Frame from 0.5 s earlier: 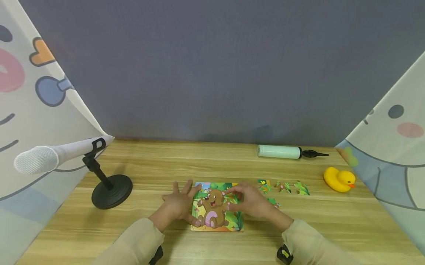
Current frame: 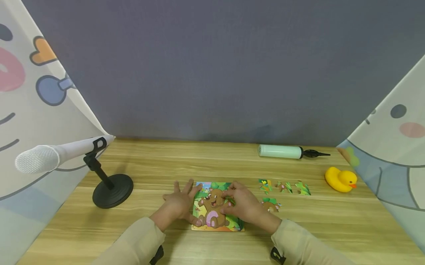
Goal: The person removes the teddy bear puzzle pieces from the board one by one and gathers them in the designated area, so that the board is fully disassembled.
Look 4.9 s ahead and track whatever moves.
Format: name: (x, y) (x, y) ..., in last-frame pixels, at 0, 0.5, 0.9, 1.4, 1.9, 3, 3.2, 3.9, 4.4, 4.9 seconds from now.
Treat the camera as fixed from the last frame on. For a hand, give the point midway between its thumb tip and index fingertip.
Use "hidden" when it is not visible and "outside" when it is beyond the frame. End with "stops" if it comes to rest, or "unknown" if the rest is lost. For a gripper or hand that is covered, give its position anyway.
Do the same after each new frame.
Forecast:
brown bear-torso puzzle piece: (218, 205) (218, 205) (219, 204) (221, 203) (237, 205) (289, 206) (292, 207) (293, 207) hidden hidden
right hand: (220, 209) (221, 210) (224, 212) (226, 208) (240, 207) (296, 211) (299, 213) (298, 211) (272, 207) (248, 207)

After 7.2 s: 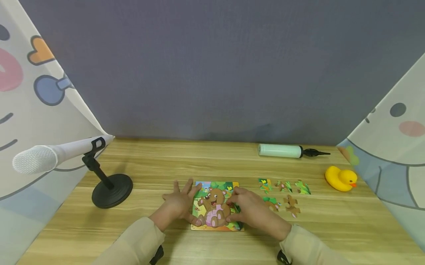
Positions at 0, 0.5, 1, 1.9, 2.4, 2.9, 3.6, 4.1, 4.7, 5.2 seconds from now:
puzzle piece with pink belly and brown leg: (221, 214) (222, 214) (235, 209) (277, 204) (299, 204) (307, 205) (311, 206) stops
right hand: (227, 220) (227, 219) (239, 214) (283, 210) (307, 209) (316, 211) (322, 212) (308, 198) (258, 189) (229, 194)

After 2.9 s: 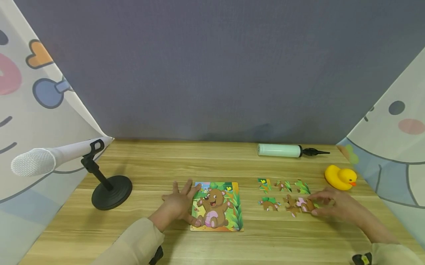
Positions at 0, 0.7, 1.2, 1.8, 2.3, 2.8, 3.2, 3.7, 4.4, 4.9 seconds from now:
right hand: (316, 211) (321, 211) (307, 197) (257, 189) (228, 194) (209, 201) (205, 205) (205, 198) (206, 207) (206, 203)

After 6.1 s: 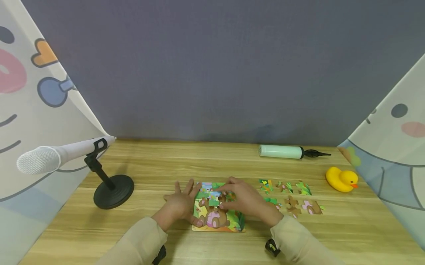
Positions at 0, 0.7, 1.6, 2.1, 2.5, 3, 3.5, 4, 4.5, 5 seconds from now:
blue sky and foliage corner puzzle piece: (215, 199) (242, 204) (273, 220) (275, 225) stops
right hand: (217, 203) (245, 206) (278, 225) (279, 231) (279, 233) (268, 215) (246, 205) (225, 204) (210, 207) (207, 211)

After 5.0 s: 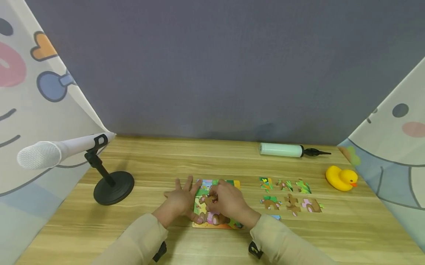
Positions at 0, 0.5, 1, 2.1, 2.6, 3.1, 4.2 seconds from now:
puzzle piece with bear arm and cheek: (207, 202) (206, 201) (208, 195) (209, 196) (217, 196) (228, 198) (284, 211)
right hand: (207, 209) (207, 208) (209, 198) (212, 200) (217, 201) (230, 203) (288, 215)

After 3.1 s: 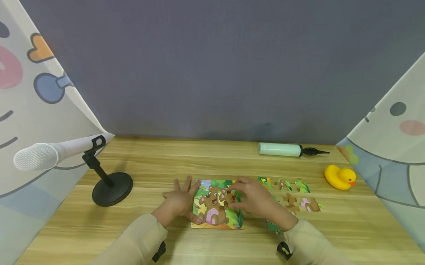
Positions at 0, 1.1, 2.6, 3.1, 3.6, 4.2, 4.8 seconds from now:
puzzle piece with bear arm and cheek: (226, 198) (283, 210) (300, 225) stops
right hand: (229, 203) (287, 215) (306, 232) (286, 217) (257, 211) (222, 216) (208, 221)

